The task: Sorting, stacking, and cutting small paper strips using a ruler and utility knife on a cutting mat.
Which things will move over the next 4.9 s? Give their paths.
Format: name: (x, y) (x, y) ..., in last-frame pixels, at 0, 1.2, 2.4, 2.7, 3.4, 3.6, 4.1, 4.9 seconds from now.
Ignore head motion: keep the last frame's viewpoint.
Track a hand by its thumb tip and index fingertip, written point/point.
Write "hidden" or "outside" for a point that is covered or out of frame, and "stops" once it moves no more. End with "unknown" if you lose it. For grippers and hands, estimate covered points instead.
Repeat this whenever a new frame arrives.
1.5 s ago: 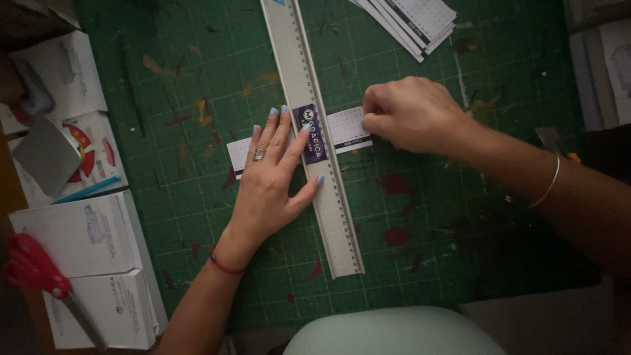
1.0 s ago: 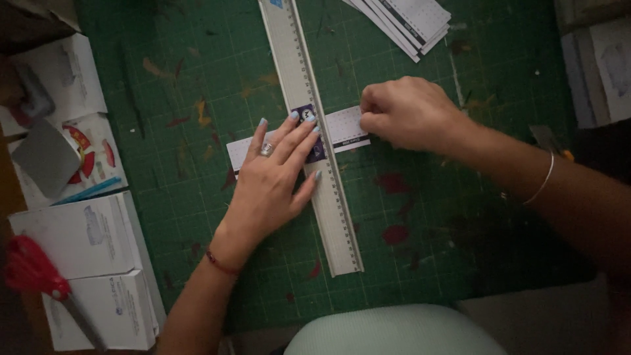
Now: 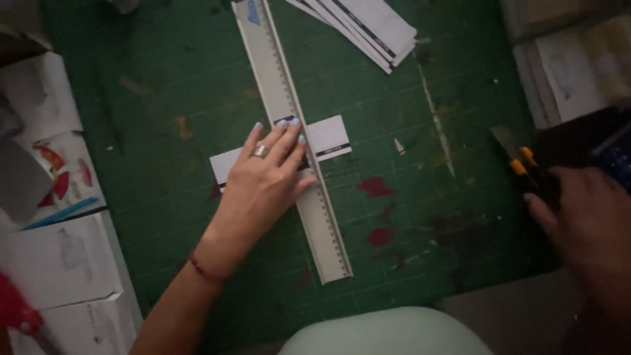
orange and black utility knife: (537, 177) (331, 153) (335, 190) (337, 194) (342, 212) (360, 208) (328, 162) (339, 207)
right hand: (531, 199)/(548, 175) (346, 182)/(337, 141) (354, 227)/(339, 187) (359, 230)/(342, 192) (363, 251)/(347, 210) (375, 252)/(367, 200) (344, 194)/(338, 148) (363, 239)/(345, 201)

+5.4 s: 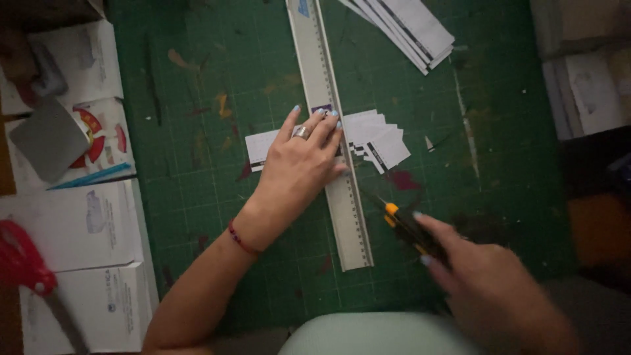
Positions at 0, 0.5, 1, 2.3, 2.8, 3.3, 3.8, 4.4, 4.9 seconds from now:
orange and black utility knife: (414, 234) (431, 222) (474, 172) (478, 139) stops
small stack of paper squares: hidden hidden hidden outside outside outside (389, 4) (379, 2) (385, 3)
left hand: (346, 165)/(341, 128) (345, 169)/(342, 126) (340, 168)/(349, 128) (365, 199)/(374, 175) stops
right hand: (431, 266)/(415, 219) (454, 235)/(445, 220) (504, 186)/(482, 162) (487, 161)/(491, 132) (481, 117)/(491, 80) outside outside (393, 8)/outside (388, 6)/outside

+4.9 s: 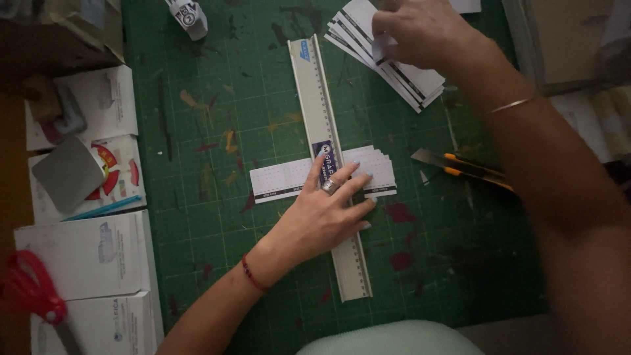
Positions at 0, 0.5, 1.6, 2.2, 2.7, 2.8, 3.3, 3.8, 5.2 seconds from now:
orange and black utility knife: (470, 170) (470, 170) (470, 170) (470, 170) (470, 170) (470, 170) (470, 170) (470, 170) (443, 174)
small stack of paper squares: (382, 44) (460, 4) (450, 6) (460, 3) hidden hidden hidden hidden hidden
left hand: (365, 227)/(374, 204) (364, 226)/(373, 206) (364, 229)/(374, 206) (364, 229)/(374, 206) (363, 228)/(373, 204) (363, 224)/(372, 202) (333, 200)/(338, 181) (335, 197)/(337, 183) (357, 207)/(361, 179)
right hand: (385, 48)/(376, 32) (441, 18)/(449, 13) (460, 8)/(455, 4) (459, 20)/(471, 1) (440, 42)/(440, 14) (422, 89)/(411, 56) (379, 174)/(359, 147) (372, 171)/(359, 153) (453, 194)/(444, 158)

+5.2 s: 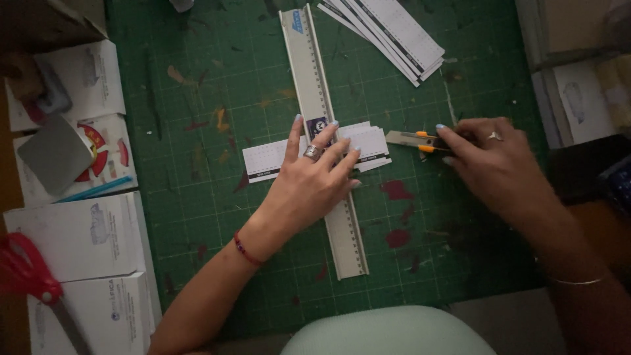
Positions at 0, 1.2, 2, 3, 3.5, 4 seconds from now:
orange and black utility knife: (444, 144) (449, 141) (463, 138) stops
bunch of small cut calendar sheets: (367, 147) (370, 152) (375, 152) stops
single white paper square: hidden (365, 31) (360, 28) outside outside hidden
left hand: (354, 182)/(358, 152) (362, 143)/(363, 135) (368, 151)/(371, 143) (373, 151)/(374, 146) stops
right hand: (453, 168)/(444, 130) (453, 162)/(447, 122) (362, 38)/outside outside unknown

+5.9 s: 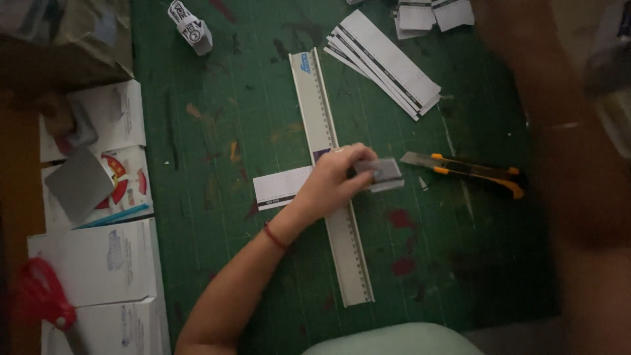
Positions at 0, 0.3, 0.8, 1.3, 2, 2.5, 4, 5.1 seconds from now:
bunch of small cut calendar sheets: (380, 175) (373, 153) (373, 150) (378, 150) (374, 144) (373, 145) (368, 136) (475, 127)
left hand: (373, 177)/(377, 166) (365, 154)/(367, 146) (362, 158)/(364, 130) (364, 153)/(369, 135) (366, 146)/(370, 140) (362, 150)/(366, 143) (358, 143)/(362, 137) (352, 147)/(362, 132)

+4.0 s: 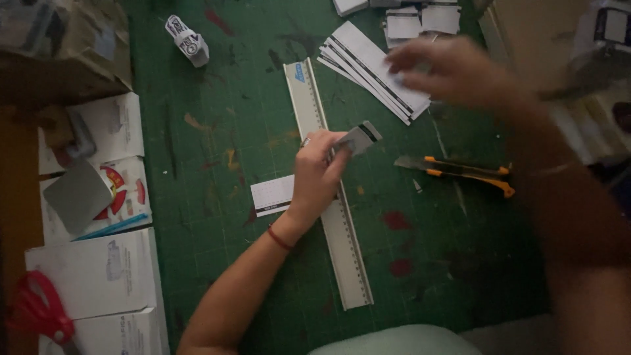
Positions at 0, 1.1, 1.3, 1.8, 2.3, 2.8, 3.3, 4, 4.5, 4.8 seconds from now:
metal ruler with purple sticker: (326, 180) (326, 180) (326, 180) (326, 180) (326, 180) (324, 179) (326, 178) (317, 178) (309, 174) (308, 183)
bunch of small cut calendar sheets: (360, 138) (463, 129) stops
left hand: (351, 146)/(355, 140) (345, 150)/(354, 134) (340, 145)/(349, 131) (303, 152)/(313, 144) (276, 202)/(287, 196) (286, 208)/(296, 199) (287, 209)/(295, 203) (291, 210)/(293, 197) stops
right hand: (405, 80)/(389, 63) (471, 112)/(470, 112) (467, 114)/(473, 111) (474, 114)/(477, 113) (429, 213)/(428, 185) (358, 247)/(373, 241) (354, 240)/(369, 243) (345, 244)/(356, 247) (335, 238)/(348, 243) (337, 245)/(348, 250)

